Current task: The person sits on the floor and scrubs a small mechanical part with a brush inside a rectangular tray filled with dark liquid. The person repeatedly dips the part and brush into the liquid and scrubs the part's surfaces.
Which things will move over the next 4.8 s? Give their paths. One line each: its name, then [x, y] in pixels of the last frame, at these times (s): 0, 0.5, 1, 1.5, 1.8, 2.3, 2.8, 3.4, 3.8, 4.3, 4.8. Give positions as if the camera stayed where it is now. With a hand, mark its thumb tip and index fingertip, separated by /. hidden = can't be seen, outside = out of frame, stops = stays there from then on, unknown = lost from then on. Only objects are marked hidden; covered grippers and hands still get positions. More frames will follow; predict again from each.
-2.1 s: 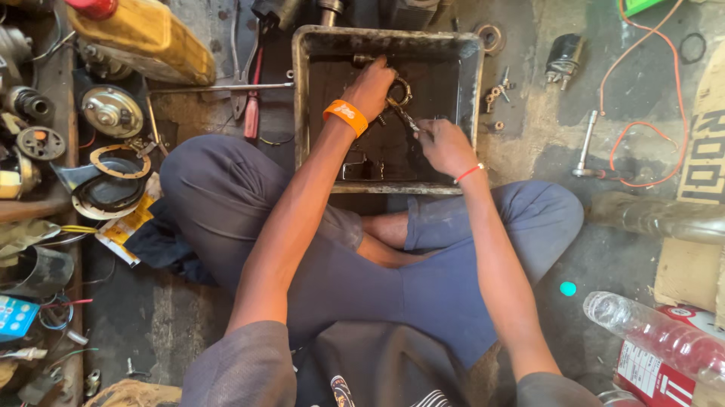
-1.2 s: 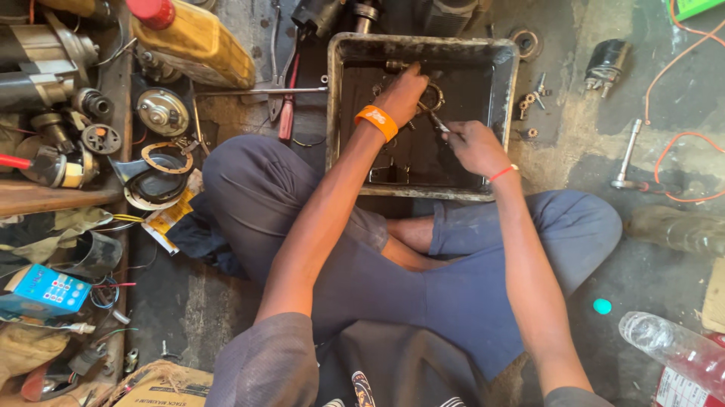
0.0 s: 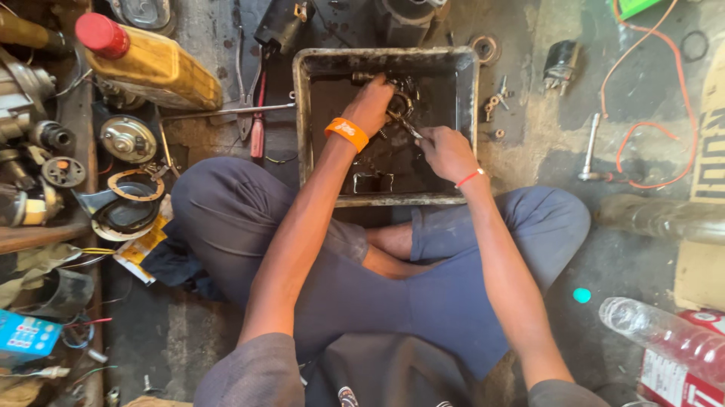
left hand: [384, 113]/[391, 95] [379, 107]/[388, 91] [394, 122]/[397, 86] [381, 115]/[402, 94] [393, 119]/[407, 97] [386, 112]/[413, 101] [386, 112]/[411, 100] [384, 112]/[409, 100] [386, 114]/[408, 100] [392, 119]/[401, 85] [384, 106]/[402, 90]

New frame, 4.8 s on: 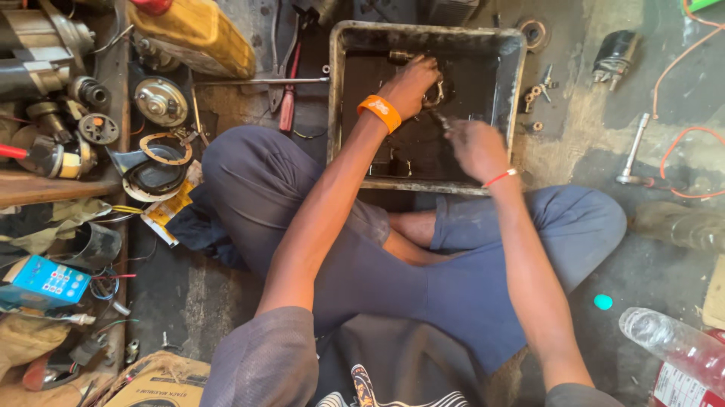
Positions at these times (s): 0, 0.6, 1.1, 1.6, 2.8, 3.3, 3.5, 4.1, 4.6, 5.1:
left hand: [415, 89]/[436, 73] [418, 90]/[438, 73] [418, 98]/[438, 79] [418, 95]/[444, 76] [425, 110]/[437, 79] [414, 104]/[444, 77] [419, 108]/[438, 80] [418, 109]/[445, 81] [414, 100]/[435, 75] [424, 109]/[437, 70]
right hand: [454, 129]/[450, 120] [456, 124]/[453, 129] [456, 135]/[459, 135] [454, 133]/[448, 134] [449, 133]/[448, 123] stops

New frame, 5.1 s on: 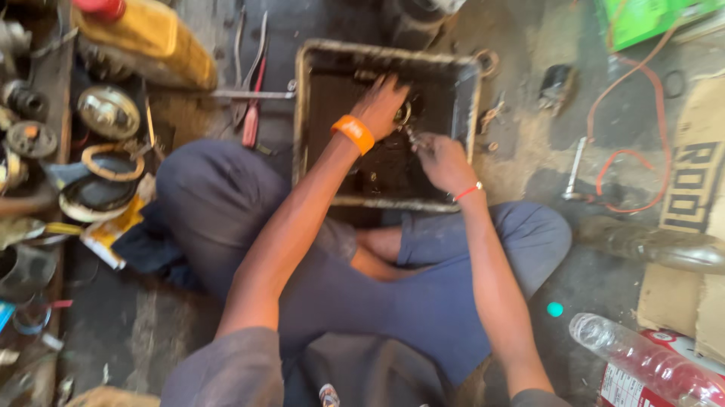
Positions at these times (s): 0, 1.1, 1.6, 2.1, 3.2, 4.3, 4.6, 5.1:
small cleaning brush: [412, 138] [429, 137] [427, 135] [421, 138] [428, 148] [420, 139] [427, 133] [423, 132]
right hand: [419, 146]/[417, 142] [432, 146]/[430, 139] [431, 144]/[427, 134] [425, 148]/[424, 136] [433, 159]/[432, 150] [425, 147]/[425, 140] [432, 144]/[431, 133] [430, 144]/[426, 130]

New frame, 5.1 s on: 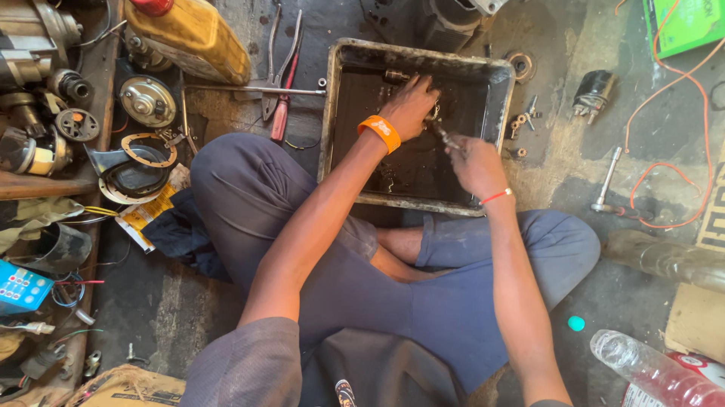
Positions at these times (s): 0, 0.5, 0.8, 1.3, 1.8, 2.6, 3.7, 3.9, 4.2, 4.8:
right hand: [451, 150]/[448, 137] [450, 150]/[447, 138] [445, 151]/[444, 138] [447, 151]/[444, 141] [443, 152]/[442, 141] [445, 152]/[442, 143] [441, 152]/[441, 144] [442, 156]/[440, 149] [443, 154]/[440, 144] [441, 160]/[441, 149]

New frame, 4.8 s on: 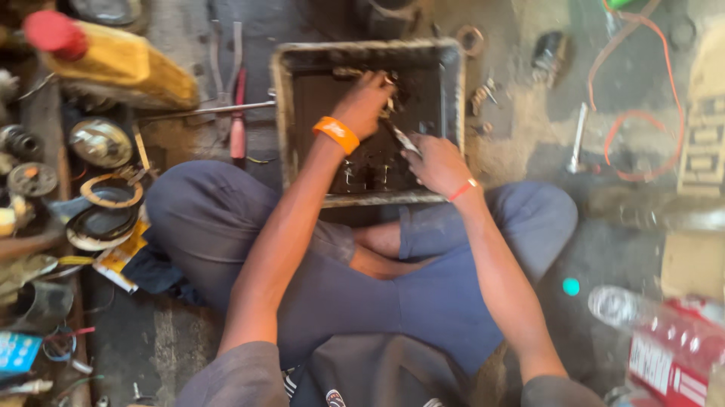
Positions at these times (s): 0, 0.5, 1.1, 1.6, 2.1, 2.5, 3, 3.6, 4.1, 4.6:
ring-shaped metal part: [384, 104] [380, 102] [378, 101] [375, 106] [365, 112] [369, 111] [369, 110] [376, 110] stops
left hand: [368, 114]/[390, 89] [366, 110]/[392, 80] [369, 98]/[375, 75] [357, 100]/[368, 81] [348, 99]/[354, 84] [355, 105]/[360, 92] [357, 99]/[368, 84] [356, 100]/[362, 87] [359, 98]/[364, 92] [359, 94]/[364, 90]

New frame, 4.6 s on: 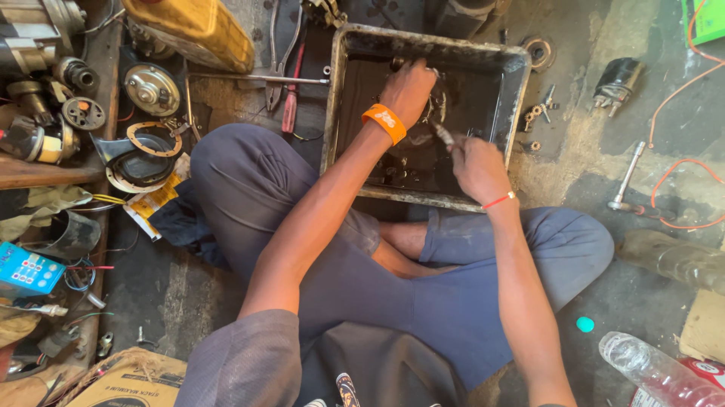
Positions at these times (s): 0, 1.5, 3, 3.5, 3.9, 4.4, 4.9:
right hand: [458, 147]/[452, 145] [464, 144]/[462, 133] [458, 156]/[454, 146] [462, 147]/[461, 140] [470, 148]/[465, 138] [460, 156]/[455, 145] [463, 150]/[459, 140]

